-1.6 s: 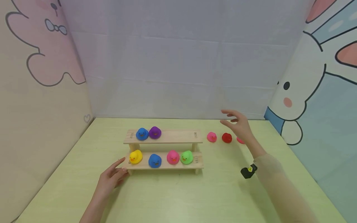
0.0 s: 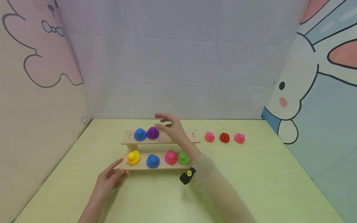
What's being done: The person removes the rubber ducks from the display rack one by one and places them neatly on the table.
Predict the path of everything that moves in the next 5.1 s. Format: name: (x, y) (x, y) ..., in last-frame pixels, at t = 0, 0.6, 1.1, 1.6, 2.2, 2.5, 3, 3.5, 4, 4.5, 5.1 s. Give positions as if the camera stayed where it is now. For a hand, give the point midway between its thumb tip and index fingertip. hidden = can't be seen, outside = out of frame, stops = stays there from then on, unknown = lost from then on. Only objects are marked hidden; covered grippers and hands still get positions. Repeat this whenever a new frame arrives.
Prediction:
purple rubber duck: (153, 133) (153, 133) (153, 134) (153, 133) (153, 133) (154, 132) (154, 133) (158, 135) (174, 136) (194, 137) (213, 143)
right hand: (155, 120) (149, 130) (150, 132) (150, 132) (151, 131) (151, 131) (151, 130) (156, 133) (173, 135) (194, 138) (212, 143)

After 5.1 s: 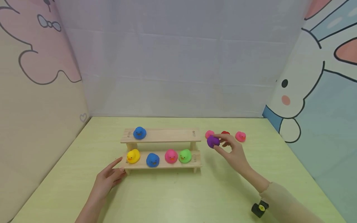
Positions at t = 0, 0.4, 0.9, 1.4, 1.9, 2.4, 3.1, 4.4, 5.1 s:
purple rubber duck: (214, 142) (216, 144) (214, 147) (214, 151) stops
right hand: (213, 142) (216, 143) (214, 147) (214, 150) (213, 149) (210, 137) (189, 124) (140, 126) (136, 131)

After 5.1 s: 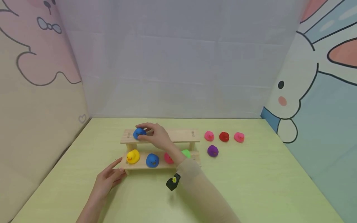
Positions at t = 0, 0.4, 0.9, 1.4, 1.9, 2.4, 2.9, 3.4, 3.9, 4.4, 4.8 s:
blue rubber duck: (139, 134) (141, 134) (142, 134) (142, 134) (147, 132) (160, 134) (175, 135) (197, 131) (216, 130) (226, 135) (228, 138)
right hand: (136, 132) (138, 132) (139, 132) (139, 132) (144, 129) (158, 132) (174, 134) (197, 131) (217, 129) (226, 133) (228, 138)

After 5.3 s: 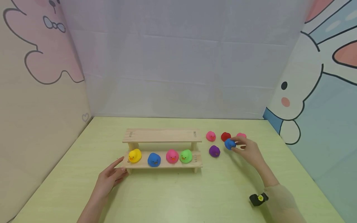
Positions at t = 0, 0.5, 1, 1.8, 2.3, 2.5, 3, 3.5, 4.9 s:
blue rubber duck: (230, 144) (229, 151) stops
right hand: (230, 143) (229, 149) (229, 150) (230, 152) (231, 147) (230, 145) (223, 144) (208, 147) (182, 156)

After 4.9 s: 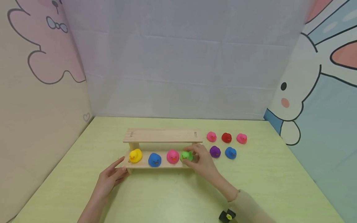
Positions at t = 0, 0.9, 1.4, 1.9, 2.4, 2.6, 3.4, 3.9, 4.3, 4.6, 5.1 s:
green rubber duck: (187, 157) (186, 157) (186, 157) (188, 157) (192, 157) (196, 157) (219, 150) (231, 146) (240, 144) (245, 147) (249, 152)
right hand: (182, 156) (182, 157) (184, 156) (185, 156) (191, 156) (196, 156) (219, 150) (232, 146) (241, 144) (246, 145) (249, 151)

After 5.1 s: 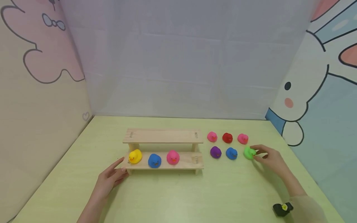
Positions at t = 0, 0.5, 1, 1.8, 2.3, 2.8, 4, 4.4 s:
right hand: (251, 152) (250, 153) (249, 154) (249, 152) (239, 135) (212, 132) (172, 154) (171, 158)

